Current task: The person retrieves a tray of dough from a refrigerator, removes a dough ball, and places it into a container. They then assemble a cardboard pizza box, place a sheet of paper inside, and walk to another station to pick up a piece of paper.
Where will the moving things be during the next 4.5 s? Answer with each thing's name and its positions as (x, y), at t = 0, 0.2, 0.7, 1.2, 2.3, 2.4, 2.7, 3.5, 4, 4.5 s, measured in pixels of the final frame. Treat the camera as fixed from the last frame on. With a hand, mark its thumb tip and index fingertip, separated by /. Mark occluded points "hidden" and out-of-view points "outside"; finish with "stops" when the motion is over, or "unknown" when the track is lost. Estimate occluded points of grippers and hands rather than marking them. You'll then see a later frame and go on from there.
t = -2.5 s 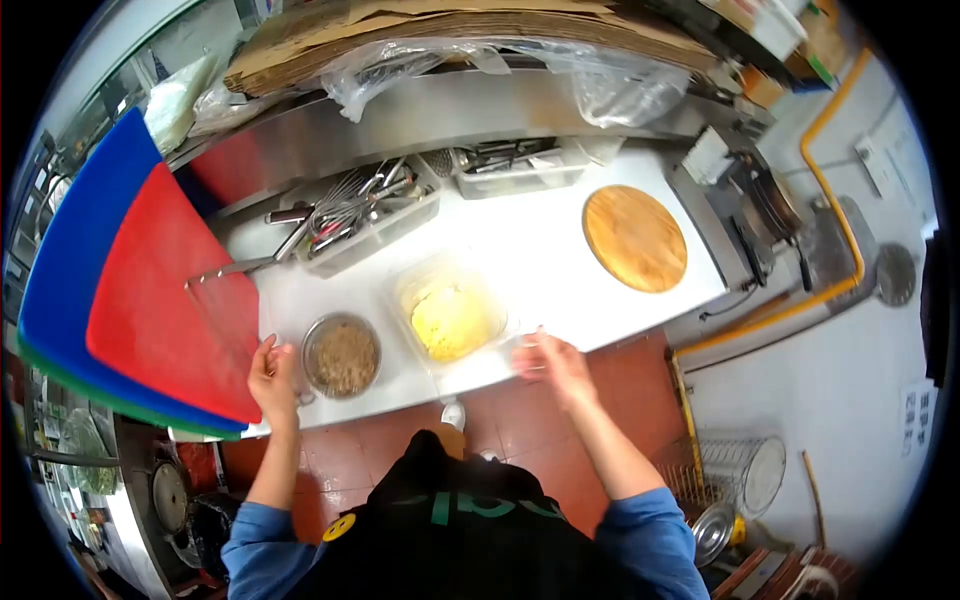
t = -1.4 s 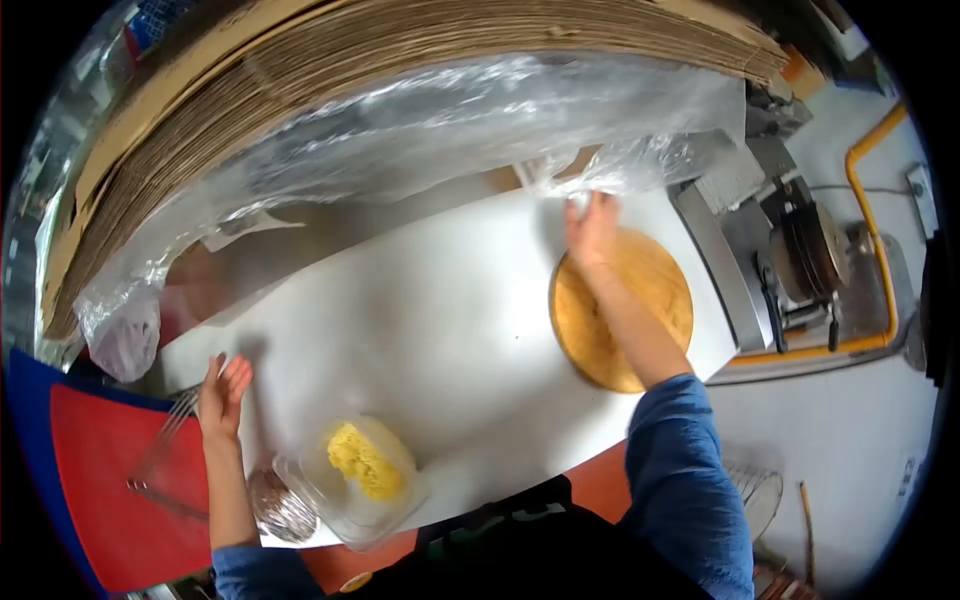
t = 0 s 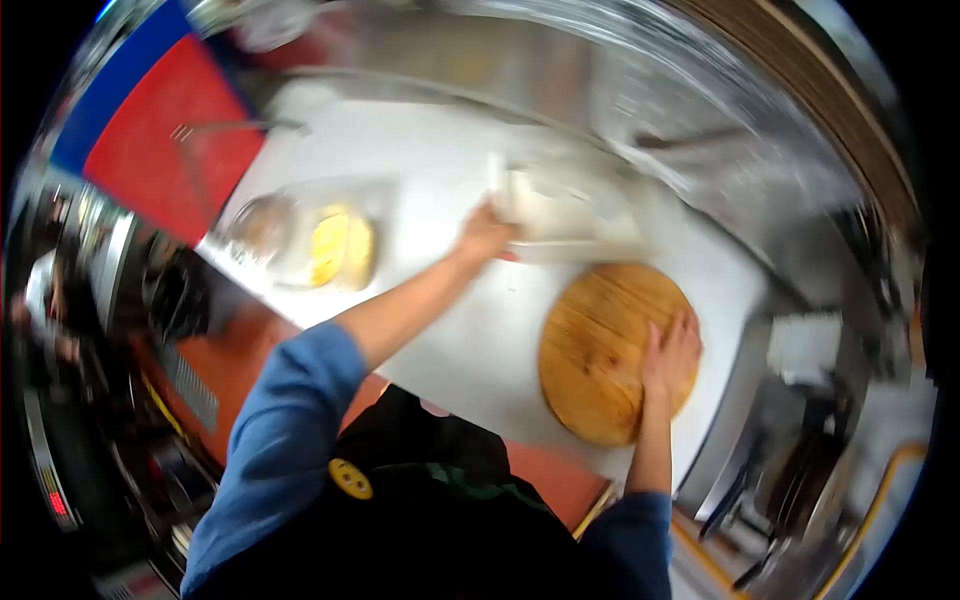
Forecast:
translucent rectangular flour container: (570, 210) (599, 192) (611, 193) stops
stainless steel fridge door: hidden hidden (290, 304) (257, 339) (294, 291) stops
stainless steel fridge door: hidden hidden (546, 378) (546, 378) (541, 506) (543, 499) (543, 499) (543, 499) (492, 502) (360, 442)
large white dough tray: hidden hidden hidden hidden (481, 345) (481, 345) (464, 368) (418, 426) (300, 459) (208, 477)
clear plastic wrap sheet: hidden hidden hidden hidden hidden hidden hidden (407, 430) (295, 462) (207, 477)
left hand: (524, 230)/(510, 199) (539, 232)/(515, 199) (302, 432)/(309, 429) (213, 405)/(207, 388) (267, 454)/(270, 435) (285, 470)/(288, 460) (334, 473)/(338, 470) (358, 453)/(363, 442) (242, 483)/(247, 472) (187, 528)/(190, 519)
right hand: (655, 325)/(682, 308) (655, 337)/(679, 326) (334, 365)/(341, 336) (274, 449)/(279, 430) (467, 477)/(482, 468) (495, 445)/(508, 429) (529, 372)/(540, 365) (387, 490)/(393, 471) (447, 546)/(465, 553) (314, 359)/(351, 346)

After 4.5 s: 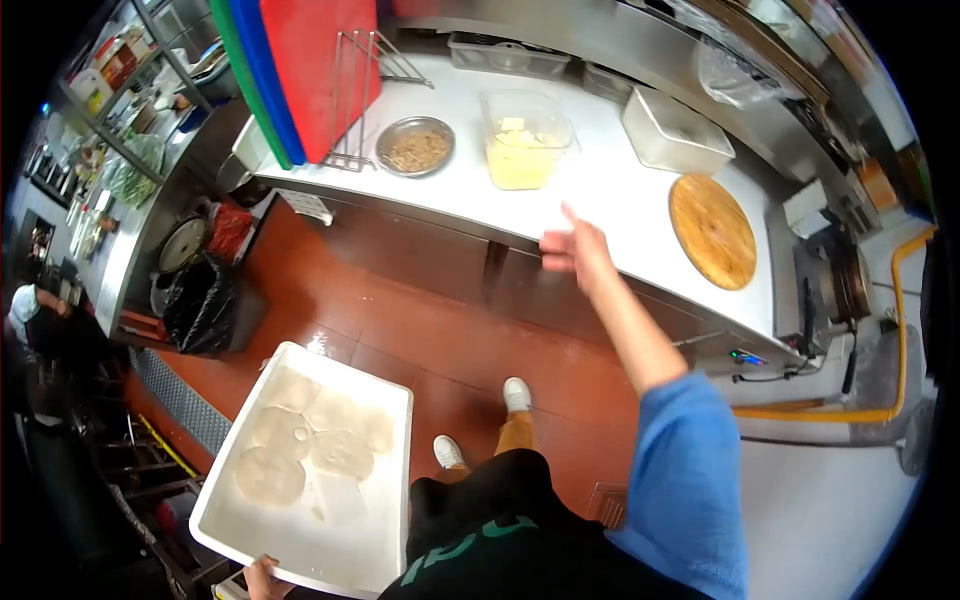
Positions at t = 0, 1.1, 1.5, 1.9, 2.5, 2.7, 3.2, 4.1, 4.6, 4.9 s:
translucent rectangular flour container: (677, 133) (677, 133) (677, 133) (672, 137) (753, 232) (752, 217) stops
large white dough tray: (307, 469) (454, 342) (521, 285) (525, 270) (546, 230) (554, 219) stops
clear plastic wrap sheet: (307, 469) (491, 335) (535, 276) (546, 251) (578, 210) (601, 191) (584, 191) (573, 189) (571, 192) (566, 195)
white plastic dough scraper: (339, 496) (339, 496) (339, 496) (339, 496) (339, 496) (339, 496) (339, 496) (654, 190) stops
left hand: (271, 560)/(270, 550) (294, 512)/(291, 479) (391, 324)/(382, 324) (410, 339)/(426, 336) (495, 256)/(466, 271) (640, 275)/(624, 242) (652, 247)/(645, 247) (667, 240)/(660, 244) (662, 246)/(656, 252) (660, 253)/(656, 257)
right hand: (564, 206)/(562, 220) (636, 245)/(639, 262) (669, 193)/(673, 203) (697, 150)/(698, 141) (765, 241)/(769, 236) (750, 225)/(752, 199) (650, 269)/(636, 241) (661, 184)/(663, 184) stops

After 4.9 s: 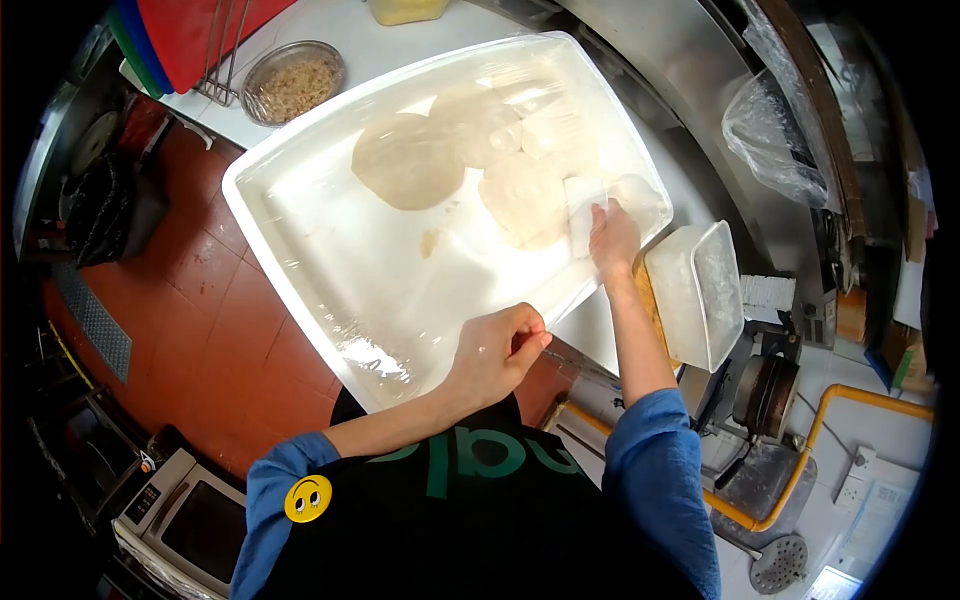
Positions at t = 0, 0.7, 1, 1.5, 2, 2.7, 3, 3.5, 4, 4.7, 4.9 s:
clear plastic wrap sheet: (442, 217) (457, 209) (459, 205) (462, 208) (436, 219) (444, 203) (442, 206) (471, 208) (468, 203) (457, 203) (453, 203)
white plastic dough scraper: (586, 208) (580, 203) (581, 205) (498, 260) (500, 230) (485, 182) (518, 189) (529, 157) (509, 154) (496, 162) (496, 161)
left hand: (546, 338)/(538, 339) (550, 353)/(541, 352) (547, 346)/(539, 345) (547, 342)/(538, 344) (550, 346)/(541, 345) (542, 320)/(537, 322) (550, 330)/(544, 330) (563, 359)/(554, 356) (554, 350)/(543, 347) (546, 344)/(536, 340) (544, 340)/(534, 337)
right hand: (597, 204)/(605, 208) (591, 196)/(599, 203) (588, 203)/(596, 209) (525, 290)/(516, 262) (513, 261)/(517, 264) (490, 211)/(489, 216) (507, 219)/(509, 228) (552, 157)/(539, 151) (525, 144)/(518, 144) (512, 150)/(504, 151) (509, 152)/(501, 152)

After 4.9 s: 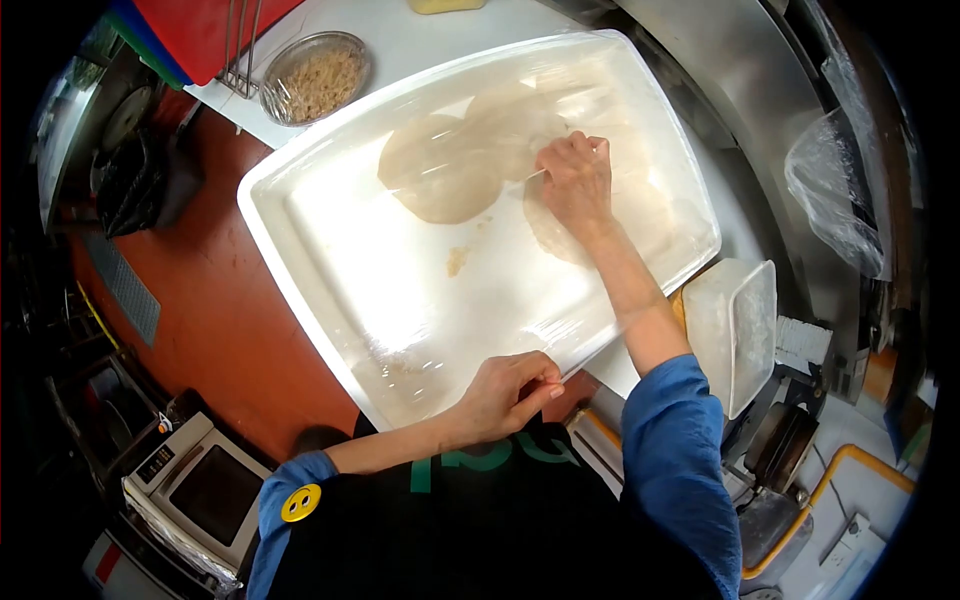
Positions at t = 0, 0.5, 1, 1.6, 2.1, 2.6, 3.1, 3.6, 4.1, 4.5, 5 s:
clear plastic wrap sheet: (477, 234) (477, 231) (470, 234) (490, 236) (474, 239) (471, 236) (466, 236) (489, 232) (498, 238) (477, 241) (478, 237)
white plastic dough scraper: (535, 174) (531, 163) (520, 170) (544, 271) (588, 167) (583, 166) (590, 173) (580, 166) (537, 279) (526, 261) (569, 188)
pale dough ball: (557, 225) (557, 225) (557, 225) (557, 225) (557, 225) (557, 225) (557, 225) (557, 225) (557, 225) (557, 225) (582, 181)
left hand: (559, 388)/(550, 383) (555, 384)/(546, 379) (546, 354)/(538, 353) (565, 385)/(557, 381) (562, 392)/(556, 388) (562, 387)/(552, 384) (560, 387)/(552, 384) (565, 373)/(555, 370) (568, 395)/(561, 390) (566, 401)/(560, 395) (578, 382)/(570, 379)
right hand: (550, 166)/(541, 166) (551, 154)/(541, 154) (536, 166)/(526, 169) (560, 302)/(551, 290) (612, 170)/(613, 162) (602, 172)/(604, 163) (610, 179)/(607, 163) (587, 168)/(586, 145) (540, 315)/(524, 290) (523, 295)/(525, 284) (584, 207)/(590, 198)

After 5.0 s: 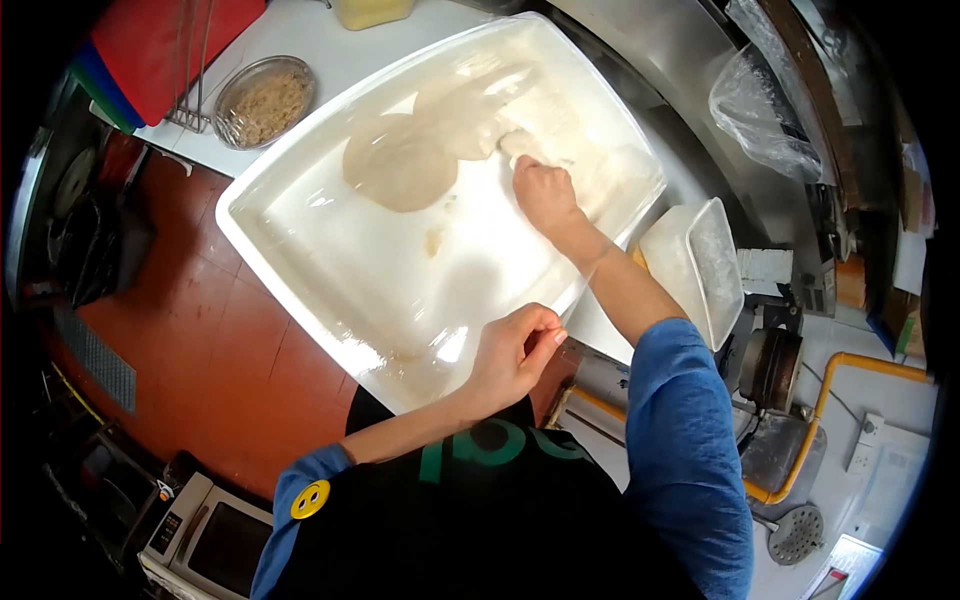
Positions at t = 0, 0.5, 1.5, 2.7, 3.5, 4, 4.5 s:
large white dough tray: (441, 207) (441, 207) (441, 207) (441, 207) (450, 167) (448, 239) (459, 206)
clear plastic wrap sheet: (441, 216) (443, 216) (437, 207) (453, 221) (453, 156) (457, 224) (466, 199)
white plastic dough scraper: (513, 167) (484, 218) hidden hidden hidden hidden hidden
pale dough ball: (525, 153) (518, 192) (499, 220) hidden hidden hidden hidden
left hand: (561, 330)/(553, 330) (563, 331)/(555, 329) (577, 329)/(567, 327) (558, 339)/(559, 337) (385, 353)/(352, 312) (388, 399)/(364, 363) (365, 363)/(358, 324)
right hand: (530, 181)/(534, 172) (502, 230)/(506, 217) (514, 194)/(501, 196) (708, 281)/(717, 280) (598, 215)/(586, 214) (453, 443)/(450, 447) (407, 343)/(413, 340)

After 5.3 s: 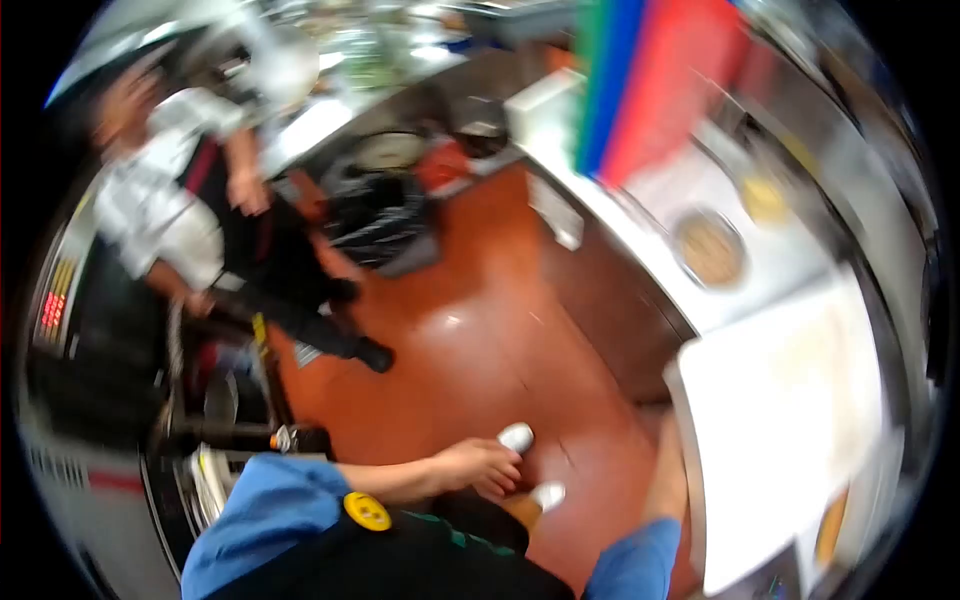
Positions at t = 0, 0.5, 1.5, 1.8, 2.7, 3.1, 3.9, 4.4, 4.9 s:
stainless steel fridge door: hidden (649, 575) outside (749, 590) (749, 590) (749, 590) (735, 567) (681, 559) (730, 506)
large white dough tray: (780, 420) (756, 418) (728, 457) (627, 486) (645, 527) (661, 519) hidden hidden hidden
clear plastic wrap sheet: (780, 420) (756, 418) (728, 457) (627, 486) (645, 527) (661, 519) hidden hidden hidden
left hand: (513, 455)/(517, 460) (711, 349)/(687, 331) (658, 479)/(661, 465) (504, 537)/(510, 519) (615, 539)/(613, 526) (696, 470)/(690, 467) (469, 510)/(464, 507) (404, 524)/(396, 520) (390, 379)/(402, 387)
right hand: (655, 415)/(660, 414) outside outside (718, 564)/(716, 559) (724, 565)/(721, 567) (709, 574)/(706, 577) (742, 571)/(756, 561) (671, 578)/(680, 576) (556, 439)/(568, 425)

